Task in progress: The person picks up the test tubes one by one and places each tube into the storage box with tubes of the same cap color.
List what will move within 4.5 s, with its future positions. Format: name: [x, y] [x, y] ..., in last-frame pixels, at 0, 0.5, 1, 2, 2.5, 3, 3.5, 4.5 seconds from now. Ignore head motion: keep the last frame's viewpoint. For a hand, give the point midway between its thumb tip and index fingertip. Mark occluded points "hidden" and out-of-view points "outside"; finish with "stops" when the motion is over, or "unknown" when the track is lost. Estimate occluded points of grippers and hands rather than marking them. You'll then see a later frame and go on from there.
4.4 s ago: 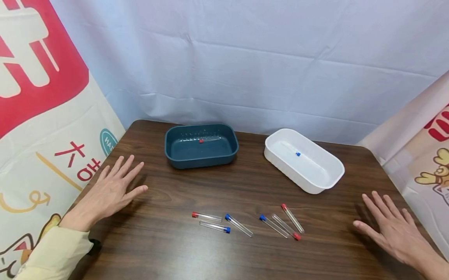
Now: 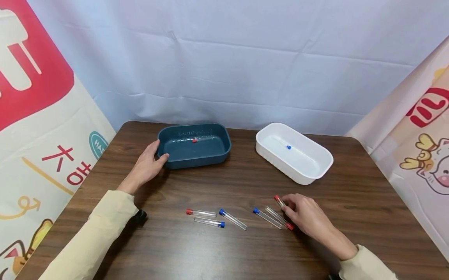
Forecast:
dark teal plastic storage box: [194, 146] [194, 150] [194, 151] [195, 154] stops
clear test tube with red cap: [284, 208] [283, 206] [282, 204] [280, 202] [278, 199] stops
right hand: [287, 205] [286, 204] [285, 202] [282, 198] [281, 195] [281, 192] [282, 190] [281, 195]

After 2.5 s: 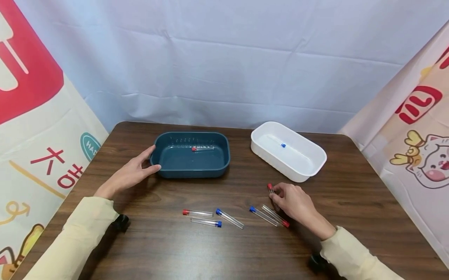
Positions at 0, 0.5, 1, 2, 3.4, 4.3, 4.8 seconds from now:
clear test tube with red cap: [274, 197] [273, 195] [273, 195] [273, 194] [274, 193] [272, 190] [261, 176]
right hand: [277, 194] [277, 190] [278, 188] [277, 193] [277, 195] [275, 192] [264, 180]

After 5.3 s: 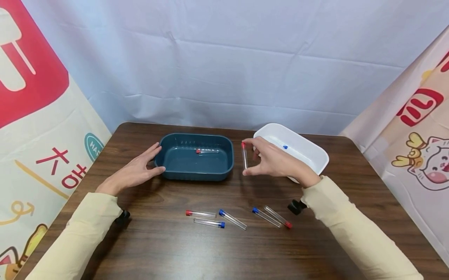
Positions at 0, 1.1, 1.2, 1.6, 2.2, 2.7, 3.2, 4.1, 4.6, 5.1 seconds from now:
clear test tube with red cap: [245, 156] [200, 147] [198, 147] [194, 147] [191, 157] stops
right hand: [248, 158] [203, 147] [202, 147] [197, 147] [198, 146] [211, 139] [236, 144] [276, 180] [286, 197] [289, 210]

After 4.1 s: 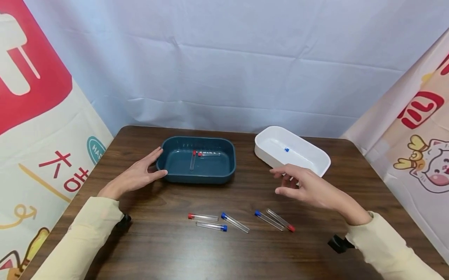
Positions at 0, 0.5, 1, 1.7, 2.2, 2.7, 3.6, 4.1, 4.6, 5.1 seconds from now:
clear test tube with red cap: [281, 220] [281, 220] [281, 220] [280, 220] [281, 219] [282, 216] [280, 206] [275, 201] [271, 199] [267, 197]
right hand: [278, 182] [288, 199] [291, 213] [289, 220] [287, 220] [287, 214] [283, 205] [277, 199] [272, 196] [270, 192]

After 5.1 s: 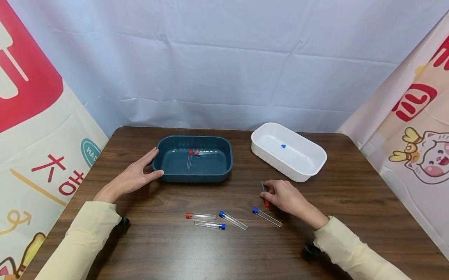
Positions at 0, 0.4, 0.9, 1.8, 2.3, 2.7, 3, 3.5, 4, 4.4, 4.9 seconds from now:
clear test tube with red cap: [265, 194] [264, 193] [269, 191] [269, 191] [269, 191] [270, 191] [268, 190] [267, 185] [263, 179] [257, 169] [248, 160]
right hand: [267, 189] [267, 188] [269, 189] [271, 193] [271, 192] [272, 192] [271, 192] [270, 187] [265, 182] [259, 174] [250, 163]

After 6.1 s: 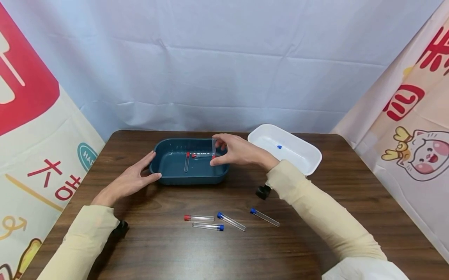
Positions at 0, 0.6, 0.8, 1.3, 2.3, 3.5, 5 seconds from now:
clear test tube with red cap: [213, 149] [198, 150] [194, 150] [188, 151] [182, 152] [181, 163] [181, 163]
right hand: [217, 150] [202, 150] [198, 150] [191, 150] [185, 152] [191, 152] [209, 174]

